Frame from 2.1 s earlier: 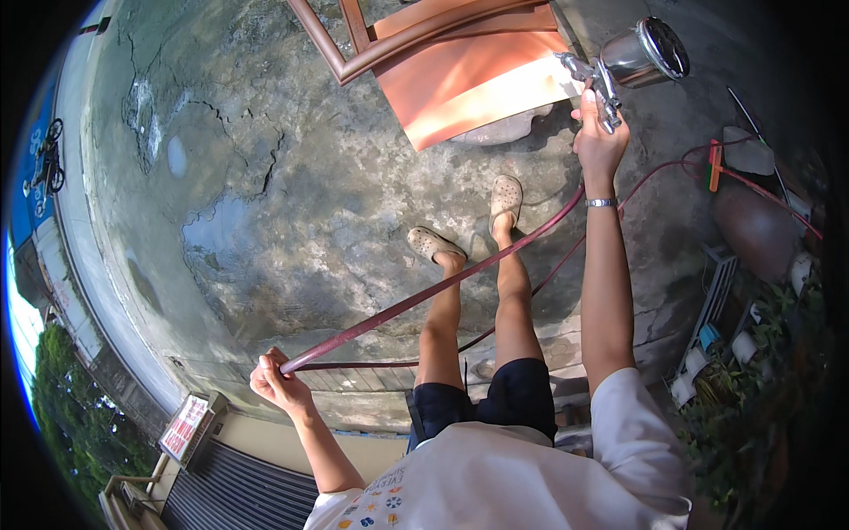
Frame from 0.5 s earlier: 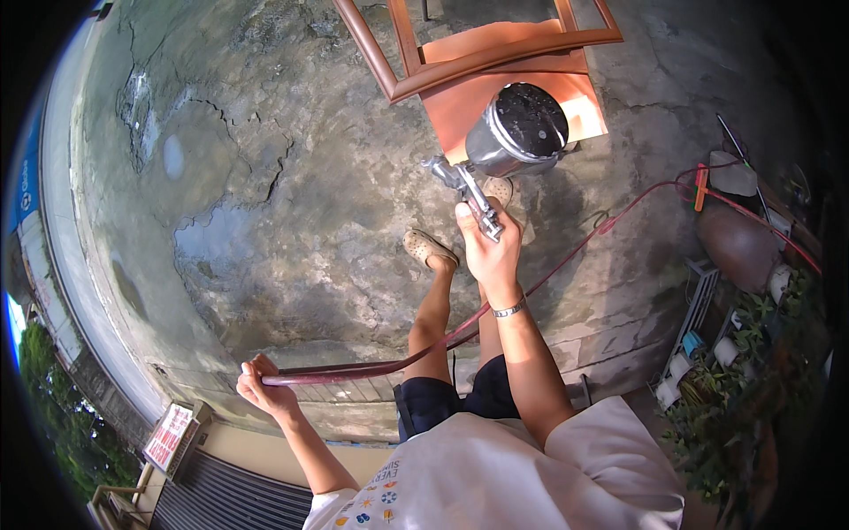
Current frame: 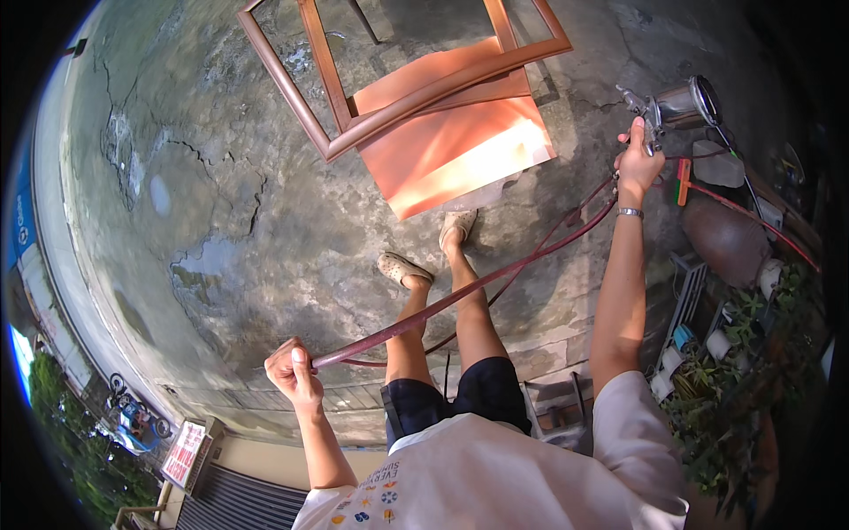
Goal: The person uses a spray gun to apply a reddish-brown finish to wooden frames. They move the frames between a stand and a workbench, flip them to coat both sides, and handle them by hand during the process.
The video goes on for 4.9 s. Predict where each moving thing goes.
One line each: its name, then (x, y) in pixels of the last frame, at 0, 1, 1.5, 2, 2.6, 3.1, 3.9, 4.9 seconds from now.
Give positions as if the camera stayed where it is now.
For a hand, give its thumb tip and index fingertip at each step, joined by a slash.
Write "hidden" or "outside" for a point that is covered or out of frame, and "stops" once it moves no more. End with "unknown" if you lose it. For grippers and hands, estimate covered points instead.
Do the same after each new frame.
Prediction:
metal spray gun with cup: (670, 110) (323, 182) (602, 76) (729, 32) outside outside outside (363, 132)
red air hose: (478, 286) (289, 400) (383, 318) (416, 137) (224, 183) (217, 141) (257, 72) (155, 275)
left hand: (297, 345)/(304, 369) (188, 337)/(204, 359) (205, 307)/(220, 332) (197, 255)/(213, 289) (121, 278)/(134, 298) (122, 224)/(131, 251) (169, 194)/(176, 223) (82, 210)/(84, 229)
right hand: (636, 118)/(626, 126) (312, 263)/(326, 253) (558, 112)/(558, 126) (696, 22)/(685, 28) (331, 10)/(337, 23) outside outside (270, 172)/(283, 176)

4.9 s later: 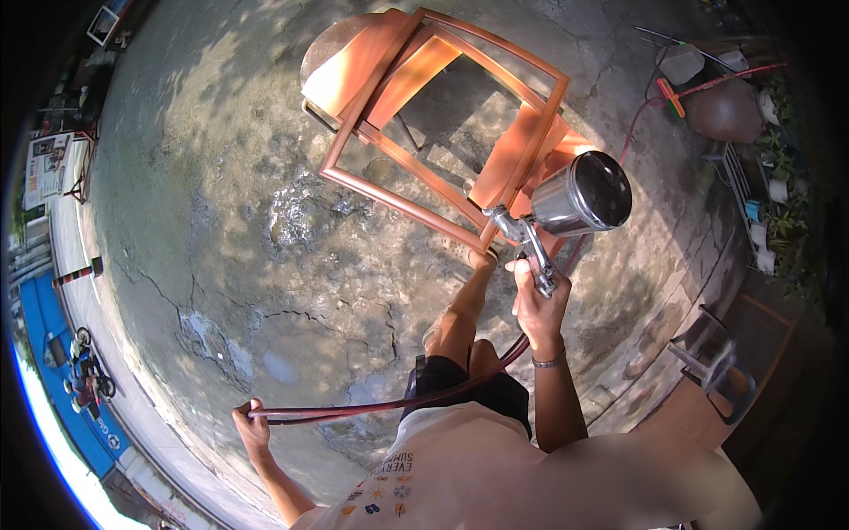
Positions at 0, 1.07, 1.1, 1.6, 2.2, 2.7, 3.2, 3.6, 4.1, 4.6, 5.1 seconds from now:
metal spray gun with cup: (560, 212) (444, 335) (432, 329) (295, 249) (496, 349) (428, 307) (325, 207) (511, 297) (623, 337) (571, 120) (450, 41)
red air hose: (418, 400) (300, 381) (293, 378) (252, 360) (315, 370) (290, 377) (261, 365) (324, 379) (364, 335) (345, 203) (282, 182)
left hand: (256, 397)/(262, 414) (234, 392)/(236, 404) (231, 390)/(234, 403) (224, 392)/(228, 404) (243, 380)/(239, 393) (227, 374)/(230, 390) (220, 377)/(225, 393) (237, 360)/(233, 375) (241, 320)/(235, 333) (221, 282)/(213, 298) (182, 260)/(177, 279)
right hand: (517, 264)/(514, 265) (407, 335)/(405, 333) (393, 327)/(393, 326) (270, 274)/(280, 276) (463, 331)/(462, 332) (390, 313)/(391, 316) (293, 241)/(305, 247) (472, 302)/(472, 313) (596, 318)/(588, 313) (540, 115)/(529, 126) (407, 55)/(406, 68)

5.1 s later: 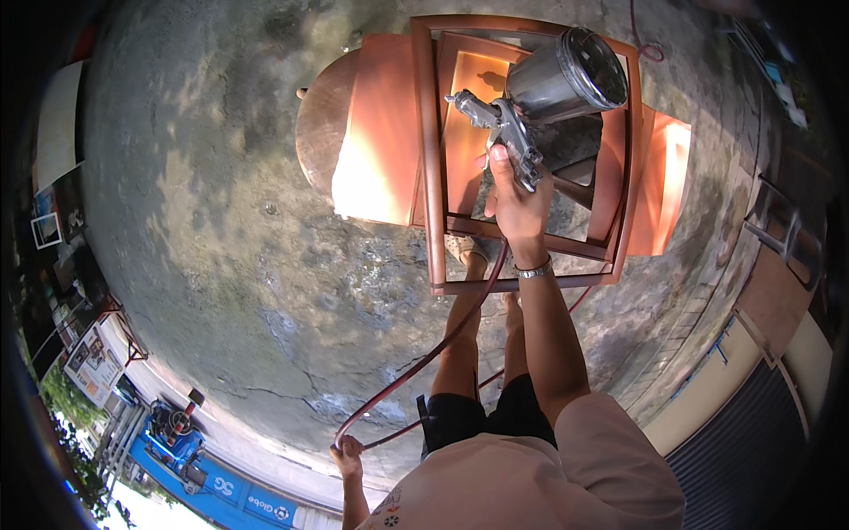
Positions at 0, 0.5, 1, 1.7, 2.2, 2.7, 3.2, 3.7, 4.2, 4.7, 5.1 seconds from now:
metal spray gun with cup: (541, 93) (684, 114) (699, 108) (751, 331) (816, 338) hidden hidden hidden hidden hidden hidden
red air hose: (427, 358) (531, 316) (571, 320) (631, 399) (723, 368) (773, 307) (818, 199) hidden hidden hidden hidden
left hand: (342, 433)/(351, 449) (408, 427)/(404, 442) (440, 427)/(443, 434) (488, 408)/(488, 411) (543, 370)/(537, 374) (638, 283)/(627, 290) (654, 238)/(646, 251) (659, 130)/(654, 148) outside unknown
right hand: (498, 144)/(492, 152) (650, 126)/(641, 130) (671, 126)/(656, 130) (716, 368)/(707, 361) (799, 352)/(795, 338) unknown

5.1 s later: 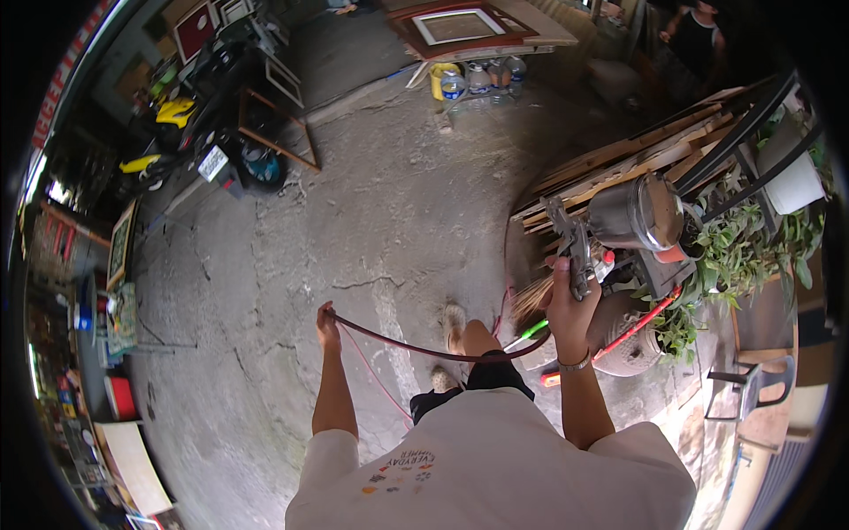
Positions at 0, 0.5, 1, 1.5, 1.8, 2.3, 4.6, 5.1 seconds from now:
metal spray gun with cup: (613, 223) (615, 89) (644, 102) (671, 129) (676, 137) (668, 153) (658, 148) hidden
red air hose: (438, 354) (468, 254) (504, 272) (508, 252) (505, 279) (506, 287) (482, 298) (482, 298)
left hand: (327, 311)/(330, 303) (422, 179)/(420, 175) (585, 145)/(580, 134) (626, 131)/(615, 130) (634, 138)/(627, 136) (632, 150)/(633, 146) (343, 184)/(339, 193) (312, 126)/(311, 134)
right hand: (559, 258)/(555, 261) (570, 127)/(573, 135) (587, 106)/(612, 119) (545, 222)/(551, 225) (501, 280)/(501, 285) (488, 297)/(483, 304) unknown

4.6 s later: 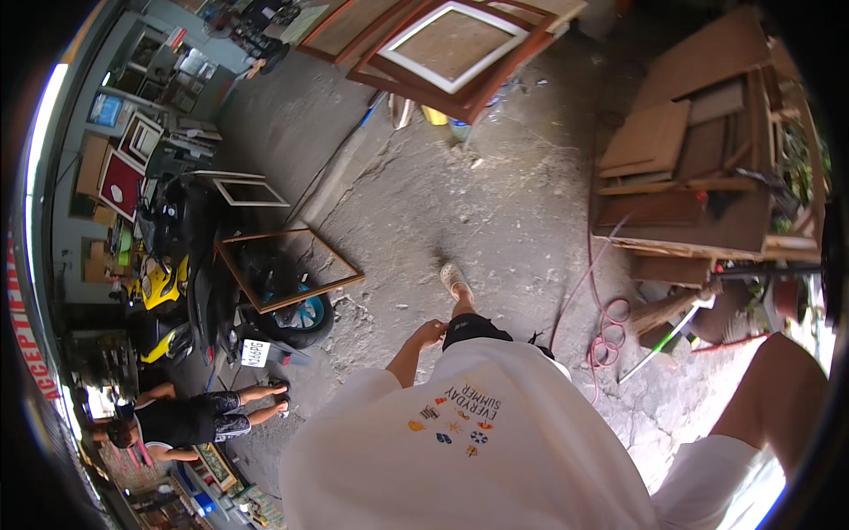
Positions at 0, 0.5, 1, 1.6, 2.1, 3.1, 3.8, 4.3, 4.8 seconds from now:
medium brown wooden frame: (348, 26) (348, 26) (348, 26) (364, 31) (365, 25) outside outside stops
left hand: (448, 324)/(446, 330) (349, 259)/(353, 267) (321, 207)/(325, 213) (297, 63)/(293, 62) (328, 43)/(327, 32) outside (319, 1)/(320, 4) (301, 14)/(306, 12) (205, 84)/(205, 90)

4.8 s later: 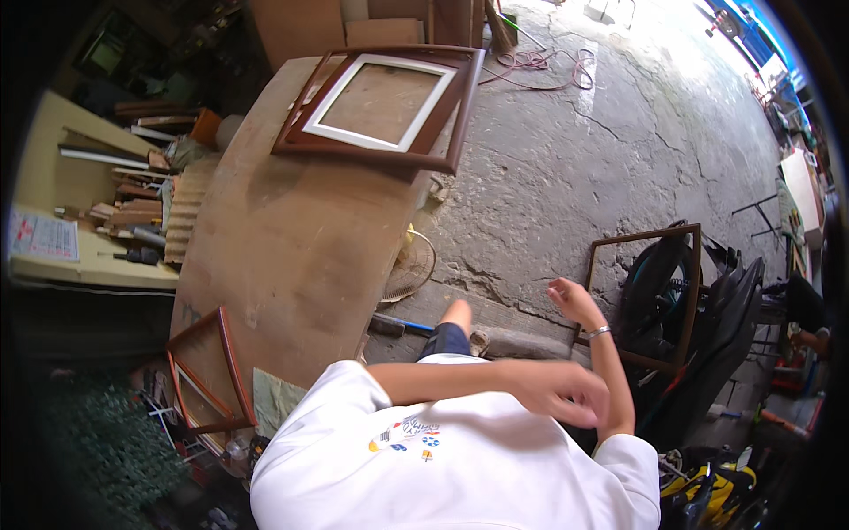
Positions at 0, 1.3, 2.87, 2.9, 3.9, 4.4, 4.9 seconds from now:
left hand: (590, 420)/(592, 422) (741, 80)/(743, 104) outside outside outside outside outside
right hand: (552, 292)/(554, 286) (681, 138)/(682, 143) outside outside outside outside outside

